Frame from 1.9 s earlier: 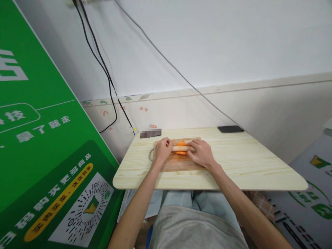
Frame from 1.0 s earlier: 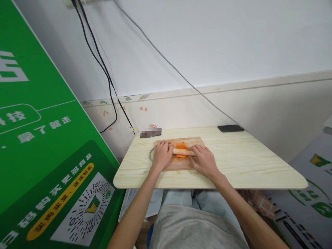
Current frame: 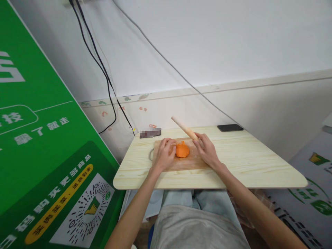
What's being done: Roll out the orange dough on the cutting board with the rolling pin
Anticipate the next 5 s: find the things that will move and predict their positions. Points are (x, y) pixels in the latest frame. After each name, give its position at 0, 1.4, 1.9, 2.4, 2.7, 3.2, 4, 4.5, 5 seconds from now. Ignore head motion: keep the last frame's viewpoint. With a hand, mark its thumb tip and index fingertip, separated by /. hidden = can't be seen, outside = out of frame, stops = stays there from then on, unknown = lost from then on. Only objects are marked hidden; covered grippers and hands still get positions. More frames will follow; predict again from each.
wooden rolling pin: (187, 131) (185, 135) (182, 140) (184, 145) (183, 145) (182, 148) (182, 153) (182, 153) (182, 148)
orange dough: (182, 150) (179, 143) (182, 150) stops
left hand: (174, 146)/(177, 142) (176, 143)/(175, 143) (176, 147)/(172, 141) (171, 135)/(172, 134) (172, 138)/(174, 137) (172, 142)/(173, 141) (172, 149)/(173, 144) (171, 150)/(172, 145) (172, 143)/(172, 139)
right hand: (194, 140)/(193, 133) (194, 143)/(193, 138) (193, 147)/(189, 141) (191, 149)/(188, 143) (192, 146)/(190, 146) (191, 146)/(189, 144) (191, 154)/(188, 146) (190, 155)/(188, 146) (188, 143)/(187, 139)

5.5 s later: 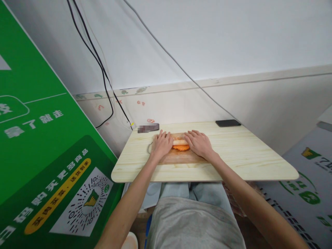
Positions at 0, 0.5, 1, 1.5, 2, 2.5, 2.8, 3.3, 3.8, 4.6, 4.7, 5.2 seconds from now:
wooden rolling pin: (180, 142) (180, 148) (180, 150) (180, 151) (180, 148) (182, 136) (184, 128) (186, 128) (184, 130) stops
orange dough: (181, 146) (181, 146) (181, 146) (181, 146) (181, 146) (181, 146) (182, 147) (176, 139) (180, 139) (180, 148) stops
left hand: (170, 138)/(171, 134) (171, 143)/(172, 140) (171, 147)/(172, 142) (170, 149)/(171, 143) (171, 145)/(171, 140) (162, 131)/(169, 134) (177, 141)/(177, 138) (174, 136)/(174, 132) (176, 136)/(179, 138) (174, 137)/(176, 139) (171, 136)/(173, 138) (168, 139)/(170, 140)
right hand: (186, 138)/(185, 134) (189, 146)/(188, 139) (189, 151)/(187, 143) (189, 154)/(187, 146) (188, 150)/(186, 142) (192, 139)/(189, 135) (191, 131)/(189, 128) (192, 132)/(191, 130) (190, 134)/(189, 131) stops

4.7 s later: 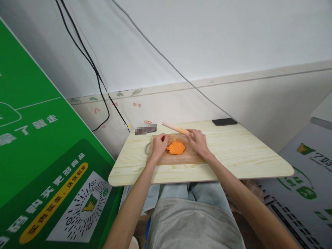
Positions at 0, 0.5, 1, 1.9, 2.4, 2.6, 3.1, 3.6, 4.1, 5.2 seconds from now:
wooden rolling pin: (181, 130) (180, 131) (175, 136) (174, 140) stops
left hand: (167, 136)/(170, 139) (165, 140)/(167, 140) (167, 147)/(168, 145) (168, 147)/(169, 147) (171, 148)/(169, 144) (170, 147)/(166, 143) (171, 145)/(170, 143) (171, 148)/(170, 144) (172, 147)/(170, 144) (169, 145)/(170, 144)
right hand: (186, 134)/(185, 131) (186, 134)/(185, 131) (182, 138)/(179, 135) (180, 141)/(179, 138) stops

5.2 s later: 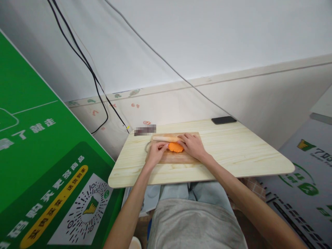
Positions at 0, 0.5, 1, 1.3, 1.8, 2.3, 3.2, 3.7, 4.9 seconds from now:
left hand: (168, 145)/(170, 144) (169, 149)/(170, 143) (169, 147)/(170, 145) (169, 147)/(170, 145) (171, 149)/(171, 144) stops

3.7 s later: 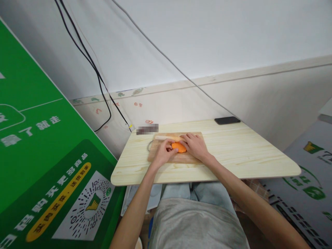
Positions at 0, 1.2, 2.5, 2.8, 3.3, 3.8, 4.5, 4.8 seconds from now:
wooden rolling pin: (175, 139) (175, 138) (180, 132) (180, 133) (184, 137) stops
orange dough: (179, 147) (178, 147) (181, 146) (182, 146) (175, 141) (177, 140) (175, 145) (176, 145)
left hand: (178, 149)/(175, 144) (176, 148)/(169, 142) (177, 147)/(176, 143) (176, 147)/(176, 143) (172, 140)/(168, 138) (175, 143)/(170, 138) (176, 140)/(174, 138) (175, 140)/(174, 138)
right hand: (181, 140)/(181, 137) (181, 140)/(181, 137) (186, 135)/(186, 134) (186, 135)/(186, 134) (187, 137)/(187, 137) (181, 137)/(180, 136) (179, 141)/(177, 136) (179, 141)/(177, 138)

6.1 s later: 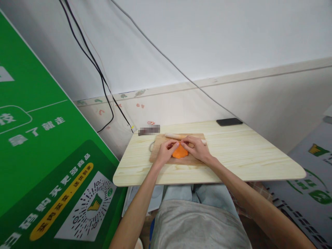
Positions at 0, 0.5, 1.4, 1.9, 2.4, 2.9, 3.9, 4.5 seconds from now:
orange dough: (179, 151) (177, 149) (179, 150) (179, 147) (179, 149) (179, 149) (180, 143) (180, 144)
left hand: (180, 143)/(180, 144) (178, 142)/(178, 143) (179, 143)/(179, 141) (176, 141)/(176, 139) (178, 142)/(177, 142) (179, 143)/(179, 142) (179, 135)/(176, 135) (180, 139)/(179, 138)
right hand: (181, 143)/(179, 144) (181, 142)/(180, 143) (182, 142)/(180, 143) (182, 140)/(180, 141) (181, 141)/(179, 141) (181, 142)/(179, 143) (179, 134)/(179, 136) (181, 136)/(180, 136)

